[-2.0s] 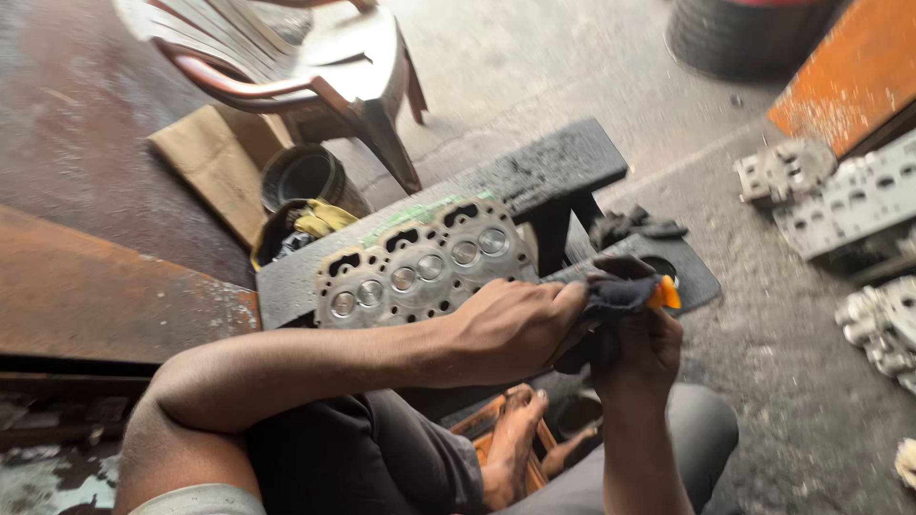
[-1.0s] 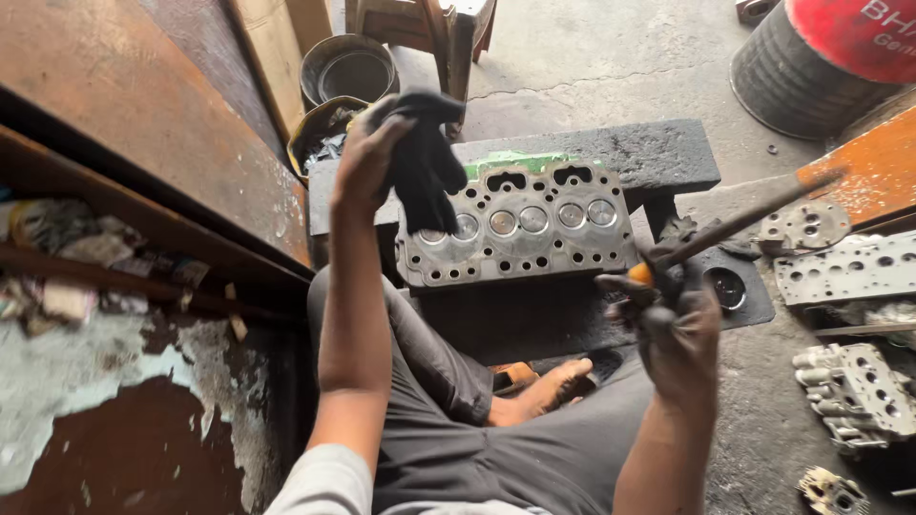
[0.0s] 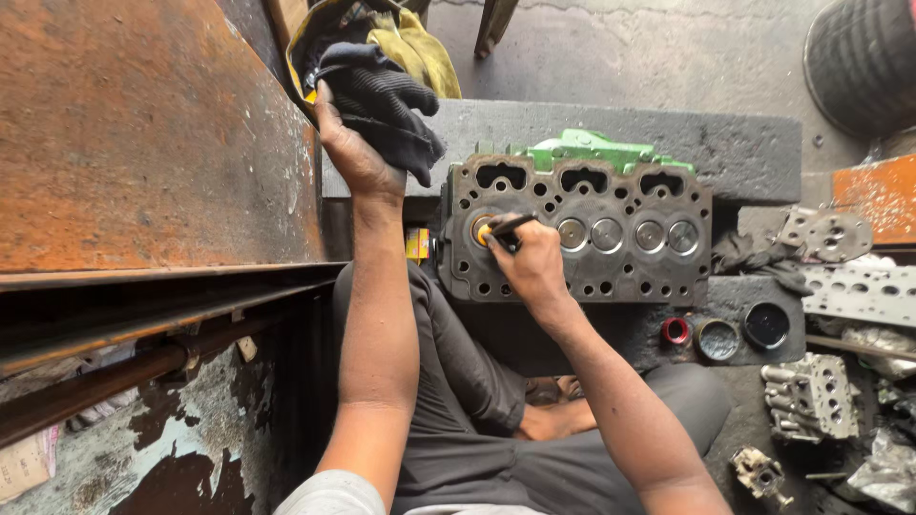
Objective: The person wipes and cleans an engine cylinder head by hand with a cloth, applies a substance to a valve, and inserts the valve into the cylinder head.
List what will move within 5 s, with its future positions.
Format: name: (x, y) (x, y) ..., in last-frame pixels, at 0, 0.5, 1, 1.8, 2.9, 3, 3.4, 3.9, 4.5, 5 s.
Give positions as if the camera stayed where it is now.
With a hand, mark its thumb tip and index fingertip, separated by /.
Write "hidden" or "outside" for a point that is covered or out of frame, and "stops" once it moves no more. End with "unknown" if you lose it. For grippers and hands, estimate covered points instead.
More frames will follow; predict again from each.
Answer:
dark blue cloth: (381, 109) (400, 99) (392, 84) (411, 82) (391, 60) (390, 77) (458, 141) (647, 316) (482, 394) (519, 395)
lapping stick with orange suction cup: (507, 227) (512, 216) (526, 206) (524, 205) (542, 207) (512, 211) outside outside (750, 316) (643, 309)
steel engine valve: (484, 232) (499, 222) (513, 221) (508, 220) (528, 213) (508, 222) (626, 219) (607, 321) (592, 406) (552, 405)
left hand: (314, 88)/(352, 64) (334, 61)/(374, 37) (328, 59)/(368, 32) (377, 50)/(421, 47) (404, 64)/(413, 61) (410, 68)/(420, 63) (454, 128)/(475, 112) (672, 376)/(671, 368) (504, 442)/(495, 437) (538, 429)/(531, 429)
right hand: (486, 237)/(492, 222) (492, 221)/(504, 204) (528, 196)/(538, 187) (513, 201)/(532, 196) (540, 212)/(537, 199) (519, 223)/(512, 199) (790, 247)/(802, 239) (915, 348)/(860, 348) (730, 363)/(697, 357) (620, 357)/(602, 366)

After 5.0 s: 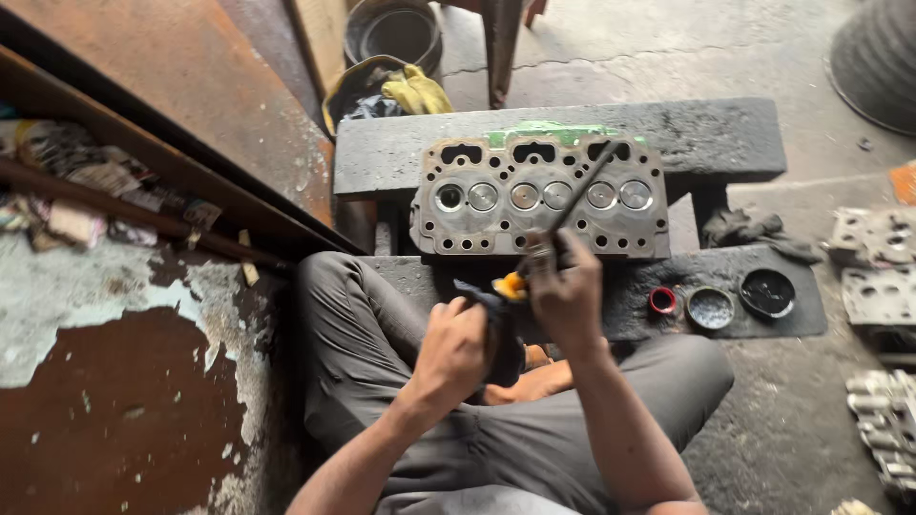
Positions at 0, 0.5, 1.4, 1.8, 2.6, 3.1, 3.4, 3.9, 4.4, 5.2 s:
dark blue cloth: (495, 332) (493, 346) (496, 331) (522, 294) (506, 320) stops
lapping stick with orange suction cup: (564, 215) (678, 260) (587, 260) stops
steel engine valve: (494, 293) (563, 281) (487, 257) (491, 268) (502, 273) (470, 251) (473, 254) (476, 257) (482, 256) (503, 169)
small round tin of grey paste: (708, 308) (708, 308) (708, 308) (708, 308) (708, 308) (708, 308) (713, 308) (592, 307) (564, 292) (564, 292)
left hand: (492, 328)/(486, 328) (495, 315)/(493, 290) (487, 254)/(489, 240) (486, 261)/(491, 254) (495, 269)/(500, 261) (471, 252)/(474, 246) (473, 256)/(476, 249) (477, 254)/(481, 248) (481, 256)/(485, 249) (518, 186)/(520, 177)
right hand: (534, 236)/(530, 256) (677, 264)/(645, 270) (516, 319)/(532, 309) (543, 305)/(540, 288) (518, 308)/(517, 289) (704, 315)/(756, 310) (688, 318)/(752, 292) (580, 330)/(611, 293) (568, 333)/(571, 306) (567, 339)/(570, 317)

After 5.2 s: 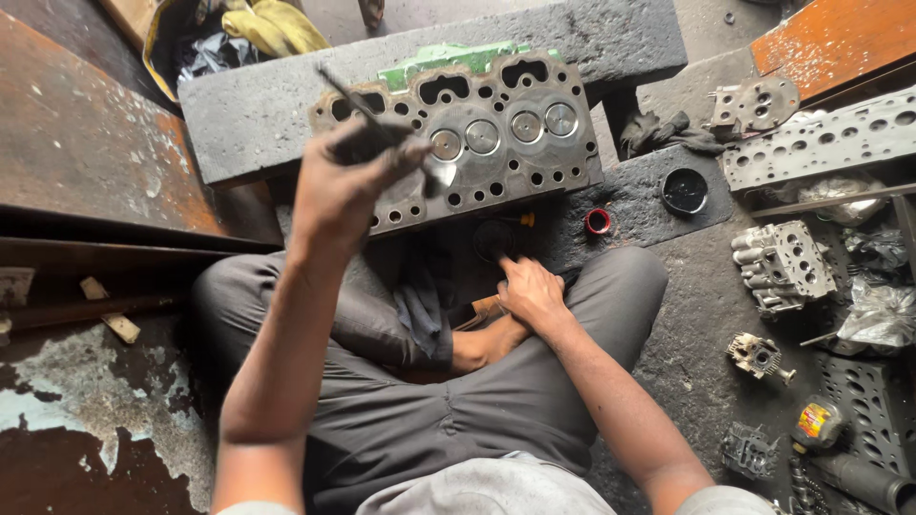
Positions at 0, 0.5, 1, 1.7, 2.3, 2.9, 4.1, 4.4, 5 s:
steel engine valve: (386, 132) (438, 176) (462, 217) (475, 235) (475, 237) (476, 237) (493, 228) stops
left hand: (411, 151)/(411, 137) (451, 203)/(462, 170) (469, 240)/(488, 218) (468, 249)/(497, 235) (479, 247)/(496, 233) (479, 244)/(491, 224) (504, 251)/(497, 224) (505, 250)/(493, 225) (506, 244)/(484, 222)
right hand: (505, 287)/(502, 262) (525, 319)/(542, 221) (493, 304)/(538, 245) (516, 294)/(557, 242) (510, 288)/(502, 253) (507, 290)/(504, 265) (519, 279)/(518, 243) (518, 280)/(502, 238) (520, 272)/(530, 235)

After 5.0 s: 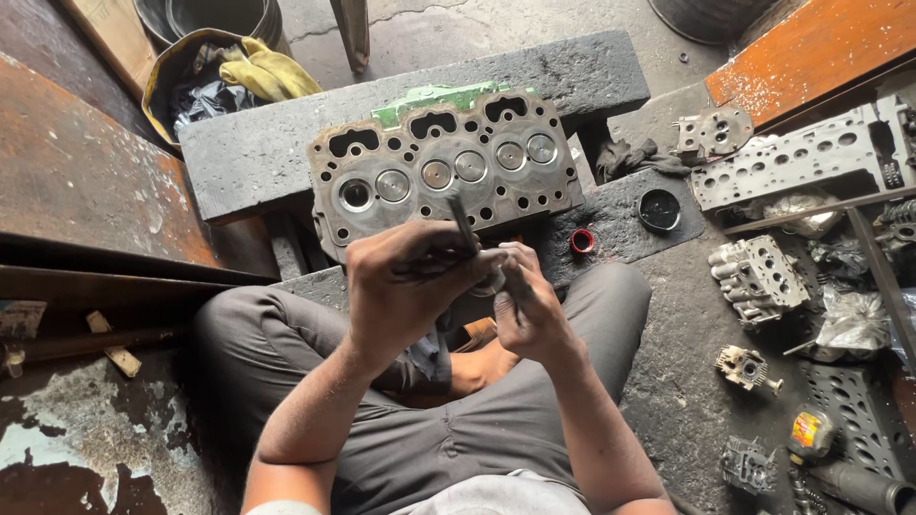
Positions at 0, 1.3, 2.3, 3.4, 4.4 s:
steel engine valve: (472, 246) (408, 197) (398, 187) (472, 233) (472, 235)
left hand: (486, 258)/(465, 239) (451, 212)/(420, 219) (439, 203)/(412, 208) (486, 257)/(491, 239) (482, 259)/(492, 238)
right hand: (503, 287)/(508, 250) (601, 258)/(586, 223) (596, 271)/(583, 237) (535, 344)/(541, 259) (550, 336)/(528, 264)

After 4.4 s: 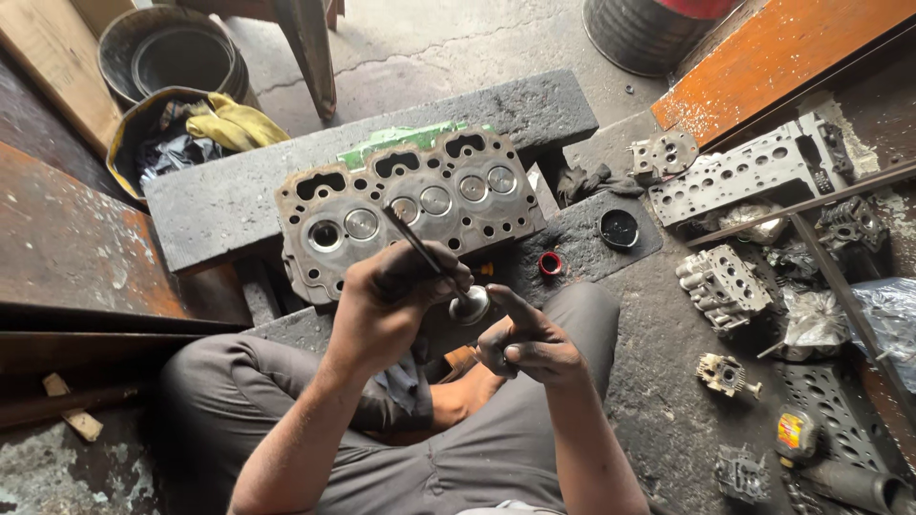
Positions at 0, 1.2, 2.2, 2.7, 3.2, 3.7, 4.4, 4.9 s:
steel engine valve: (432, 263) (391, 243) (437, 260) (485, 296) (560, 217) (492, 267) (352, 225) (331, 234)
left hand: (444, 286)/(451, 265) (412, 268)/(413, 246) (446, 270)/(434, 254) (485, 317)/(496, 286) (287, 177)/(272, 171) (209, 211)/(200, 213) (252, 206)/(249, 213) (251, 200)/(247, 207)
right hand: (517, 355)/(490, 287) (475, 341)/(463, 278) (507, 320)/(511, 227) (505, 287)/(526, 215) (590, 225)/(666, 214) (492, 269)/(534, 247) (342, 228)/(347, 195) (350, 261)/(322, 209)

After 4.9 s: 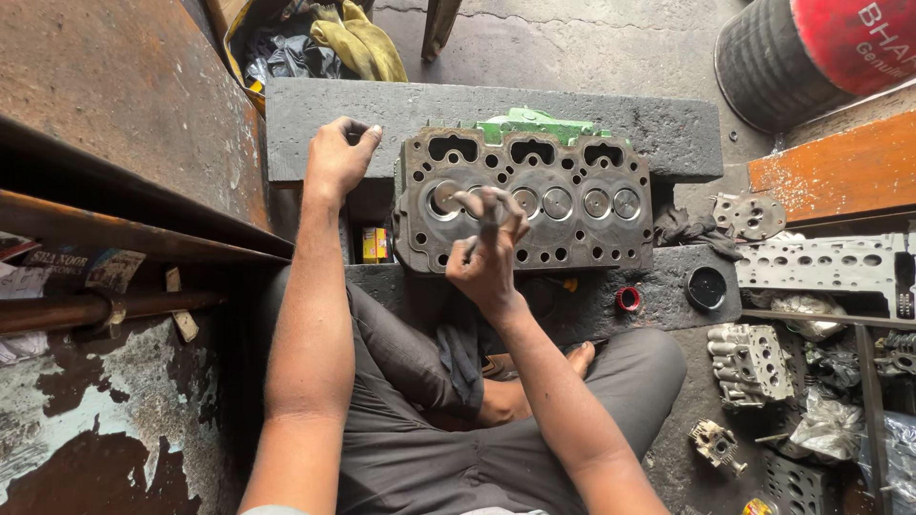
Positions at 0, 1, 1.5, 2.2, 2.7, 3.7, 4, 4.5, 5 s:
lapping stick with orange suction cup: (548, 282) (548, 282) (548, 282) (560, 286) (618, 302) (494, 178) (499, 184) (515, 183) (525, 187)
steel engine valve: (514, 210) (514, 210) (514, 210) (514, 210) (514, 210) (494, 198) (495, 198) (523, 205) (547, 214)
left hand: (379, 130)/(367, 134) (420, 155)/(368, 111) (388, 129)/(357, 115) (394, 134)/(367, 121) (415, 134)/(388, 112) (410, 121)/(382, 94) (400, 112)/(373, 93) (404, 115)/(382, 99) (404, 118)/(384, 104)
right hand: (472, 240)/(489, 187) (453, 330)/(457, 313) (555, 293)/(560, 284) (573, 302)/(573, 306) (639, 331)/(659, 316) (486, 195)/(489, 179) (490, 198)/(492, 184) (504, 176)/(512, 147) (533, 179)/(530, 161)

